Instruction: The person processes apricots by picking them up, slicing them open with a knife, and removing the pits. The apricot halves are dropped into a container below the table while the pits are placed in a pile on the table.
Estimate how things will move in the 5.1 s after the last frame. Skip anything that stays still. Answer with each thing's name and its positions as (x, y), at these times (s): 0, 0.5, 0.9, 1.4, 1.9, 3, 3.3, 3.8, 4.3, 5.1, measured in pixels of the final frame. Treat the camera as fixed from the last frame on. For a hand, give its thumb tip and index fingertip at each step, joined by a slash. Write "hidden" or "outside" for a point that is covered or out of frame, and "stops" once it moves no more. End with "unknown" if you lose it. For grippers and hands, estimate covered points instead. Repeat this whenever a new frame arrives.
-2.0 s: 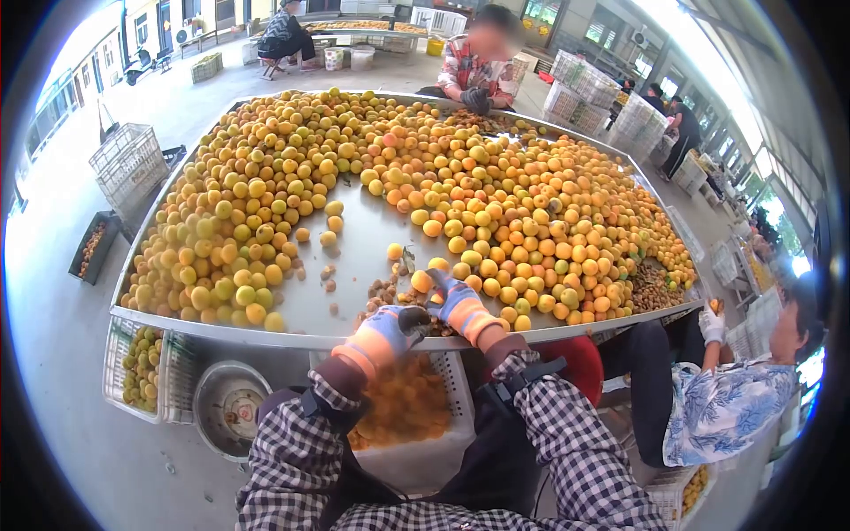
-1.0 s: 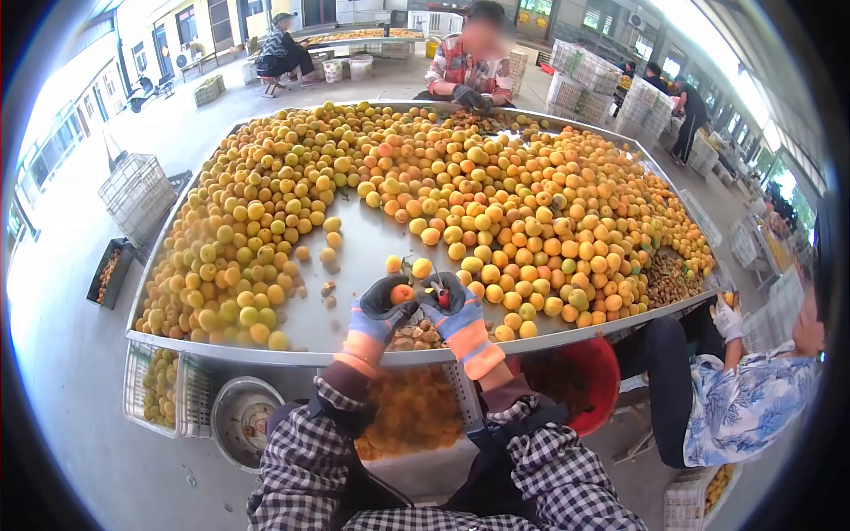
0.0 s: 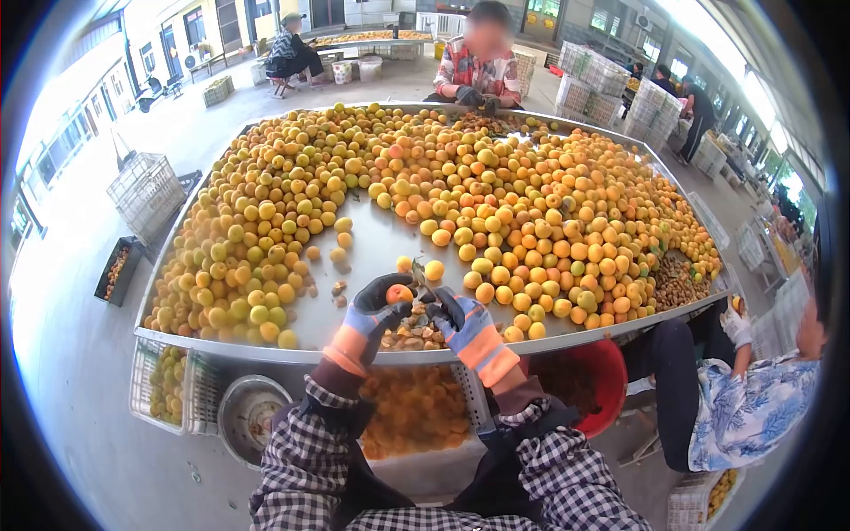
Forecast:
curved knife with red handle: (428, 288) (409, 303) (411, 302) (411, 296) (414, 298) (415, 298) (423, 294) (420, 297) (414, 294) (448, 282)
red-blushed orange apricot: (398, 295) (395, 295) (398, 293) (401, 293) (408, 294) (411, 290) (416, 289) (420, 292) (410, 294) (414, 300)
left hand: (408, 305)/(406, 281) (406, 308)/(405, 282) (411, 305)/(409, 279) (400, 295)/(411, 285) (403, 291)/(415, 279) (405, 287)/(430, 292) (407, 287)/(430, 290) (421, 300)/(428, 292) (416, 299)/(417, 292) (415, 308)/(428, 284)
right hand: (433, 312)/(434, 297) (420, 329)/(419, 314) (415, 328)/(414, 313) (405, 327)/(406, 307) (414, 324)/(414, 306) (411, 322)/(417, 308) (417, 319)/(434, 292) (420, 324)/(427, 302) (412, 321)/(417, 281) (432, 309)/(431, 292)

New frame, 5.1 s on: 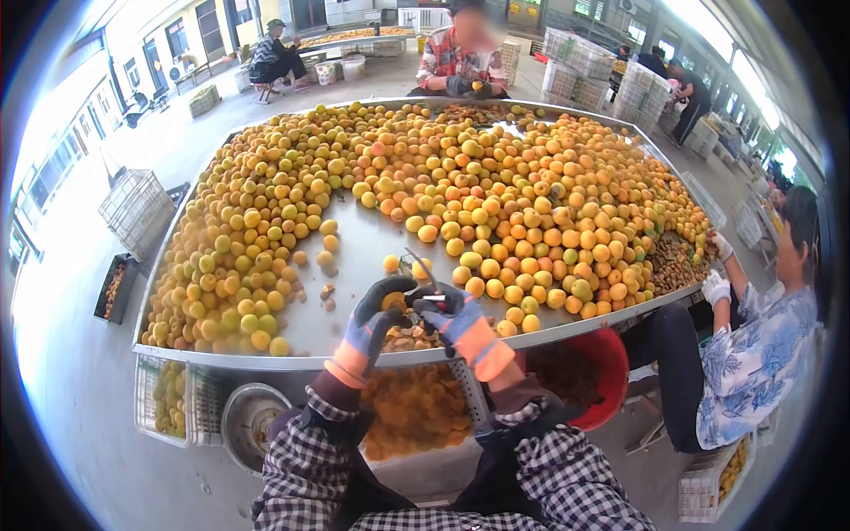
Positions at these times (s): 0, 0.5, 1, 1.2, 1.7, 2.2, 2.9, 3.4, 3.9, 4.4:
curved knife with red handle: (430, 280) (433, 278) (514, 257) (507, 261) (497, 258) (504, 244) (450, 271) (407, 291) (401, 302) (392, 310)
red-blushed orange apricot: (394, 301) (396, 303) (422, 321) (427, 324) (424, 323) hidden hidden hidden hidden hidden
orange apricot: (432, 293) (432, 293) (432, 293) (432, 293) (432, 293) (432, 293) (418, 283) (373, 293) (372, 297) (371, 304)
left hand: (396, 310)/(409, 284) (402, 307)/(405, 285) (432, 329)/(439, 308) (440, 330)/(445, 312) (437, 328)/(436, 312) (412, 312)/(407, 298) (397, 324)/(397, 306) (383, 301)/(379, 277) (380, 307)/(384, 278) (376, 310)/(382, 284)
right hand: (416, 309)/(414, 292) (415, 298)/(419, 290) (489, 254)/(479, 246) (478, 260)/(468, 251) (477, 260)/(466, 275) (480, 243)/(472, 254) (413, 297)/(424, 267) (412, 320)/(413, 300) (408, 329)/(407, 310) (394, 336)/(388, 317)

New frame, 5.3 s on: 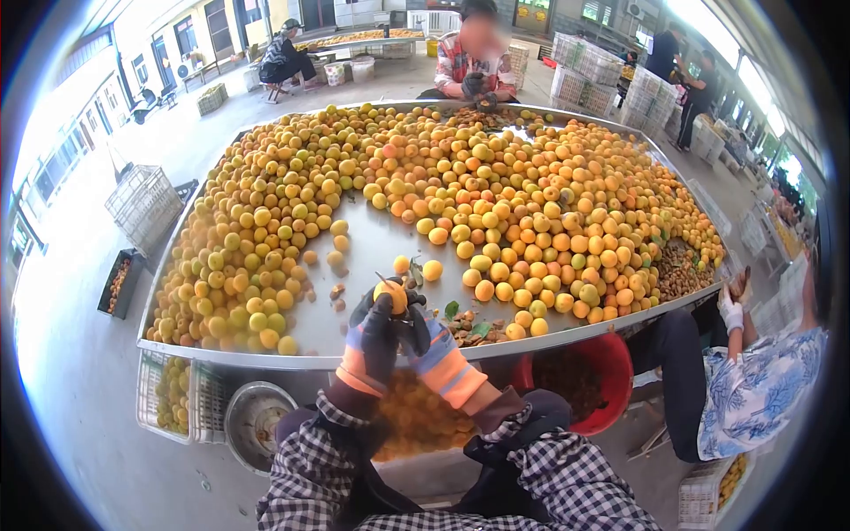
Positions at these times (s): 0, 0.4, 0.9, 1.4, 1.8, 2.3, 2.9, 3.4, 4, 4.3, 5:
curved knife with red handle: (398, 299) (401, 302) (405, 301) (400, 300) (406, 294) (398, 297) (443, 275) (507, 264) (509, 262) (507, 254) (514, 262)
orange apricot: (390, 297) (387, 300) (392, 296) (396, 296) (407, 296) (398, 298) (395, 307) (412, 318) (440, 330) (434, 331) hidden
left hand: (394, 303)/(405, 285) (394, 308)/(394, 284) (404, 310)/(398, 284) (383, 289)/(416, 299) (409, 304)/(411, 294) (404, 301)/(405, 295) (389, 305)/(410, 288) (413, 323)/(427, 302) (455, 339)/(456, 322) (443, 340)/(442, 321) (423, 324)/(424, 312)
right hand: (396, 329)/(398, 306) (400, 336)/(402, 313) (408, 331)/(406, 319) (402, 327)/(406, 317) (414, 323)/(423, 300) (406, 327)/(405, 297) (431, 305)/(431, 279) (478, 280)/(469, 271) (478, 274)/(472, 259) (482, 263)/(473, 270) (499, 257)/(485, 264)

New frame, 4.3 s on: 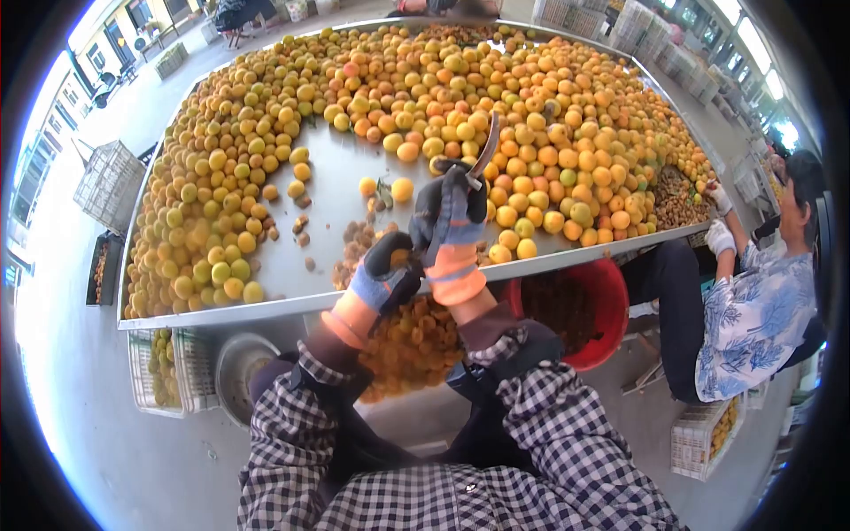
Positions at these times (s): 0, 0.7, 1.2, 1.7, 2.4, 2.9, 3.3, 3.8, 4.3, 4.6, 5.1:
curved knife with red handle: (482, 161) (492, 173) (415, 174) (372, 183) (362, 227) (363, 239) (362, 238) (359, 237) hidden hidden hidden
yellow-orange apricot: (401, 190) (401, 190) (400, 188) (349, 209) (341, 225) (341, 235) (341, 230) (338, 232) (346, 229) (349, 227) (375, 202)
left hand: (413, 269)/(412, 246) (389, 252)/(389, 237) (403, 295)/(411, 284) (337, 223)/(341, 207) (358, 244)/(341, 204) (358, 257)/(346, 223) (350, 246)/(350, 215) (349, 246)/(349, 212) (358, 244)/(348, 195) (343, 220)/(370, 211) (382, 201)/(394, 191)
right hand: (451, 173)/(441, 182) (474, 167)/(458, 176) (395, 187)/(415, 168) (348, 227)/(356, 181) (373, 260)/(372, 233) (365, 269)/(361, 249) (369, 267)/(370, 241) (364, 270)/(363, 246) (369, 276)/(358, 243) (361, 260)/(362, 224) (402, 249)/(400, 214)

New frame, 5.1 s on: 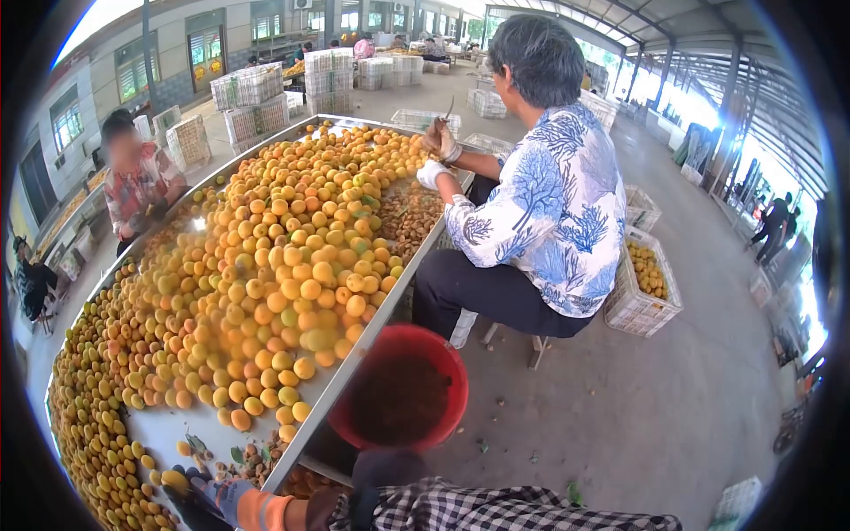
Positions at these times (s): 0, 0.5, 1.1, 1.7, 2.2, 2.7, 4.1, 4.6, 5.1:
curved knife with red handle: hidden hidden hidden (186, 472) (186, 472) (181, 426) (199, 390) (195, 457) (193, 461)
yellow-orange apricot: (174, 483) (177, 469) (178, 478) (183, 471) (169, 488) (204, 495) (207, 484) (187, 489) (200, 498)
left hand: (170, 487)/(174, 469) (178, 471)/(183, 457) (180, 485)/(185, 474) (187, 499)/(192, 484) (186, 494)/(172, 473) (221, 498)/(207, 474) (209, 484)/(199, 472) (174, 481)/(187, 477) (179, 480)/(196, 483)
right hand: (217, 496)/(196, 475) (215, 484)/(201, 463) (217, 489)/(203, 467) (199, 492)/(186, 466) (201, 496)/(182, 476) (169, 439)/(166, 436) (203, 413)/(199, 409) (199, 487)/(208, 472) (205, 483)/(207, 475)

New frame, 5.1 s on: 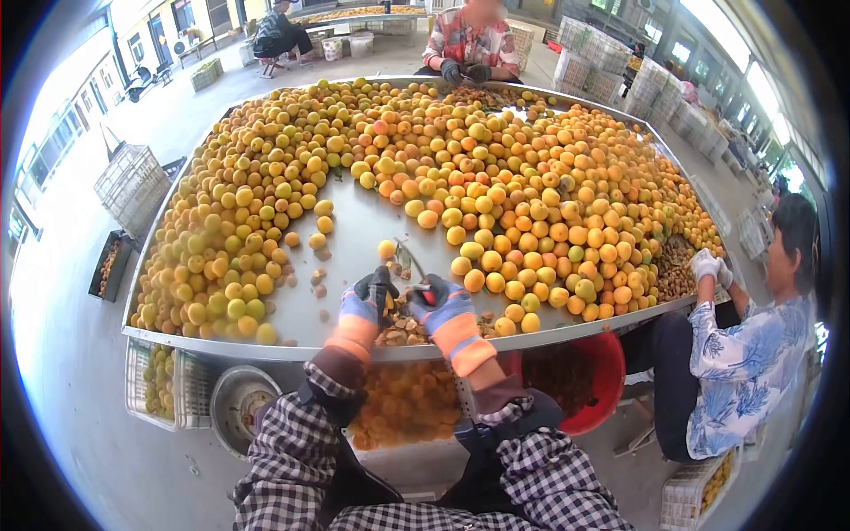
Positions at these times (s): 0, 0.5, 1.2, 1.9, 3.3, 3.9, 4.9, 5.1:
curved knife with red handle: (420, 272) (433, 283) (433, 276) (433, 269) hidden hidden hidden hidden
yellow-orange apricot: (388, 303) (374, 311) (411, 406) hidden hidden hidden hidden hidden
orange apricot: (474, 280) (474, 280) (472, 280) (387, 289) (407, 280) (400, 277) (395, 284) (399, 288)
left hand: (382, 271)/(390, 287) (380, 278)/(385, 299) (424, 382)/(436, 376) (406, 297)/(397, 281) (417, 286)/(415, 260) (397, 271)/(413, 265) (395, 281)/(405, 272) (413, 304)/(407, 277)
right hand: (408, 297)/(416, 293) (422, 315)/(425, 307) (469, 288)/(484, 266) (421, 300)/(425, 278) (413, 323)/(414, 295) (408, 326)/(410, 289) (393, 326)/(404, 290) (413, 337)/(415, 304)

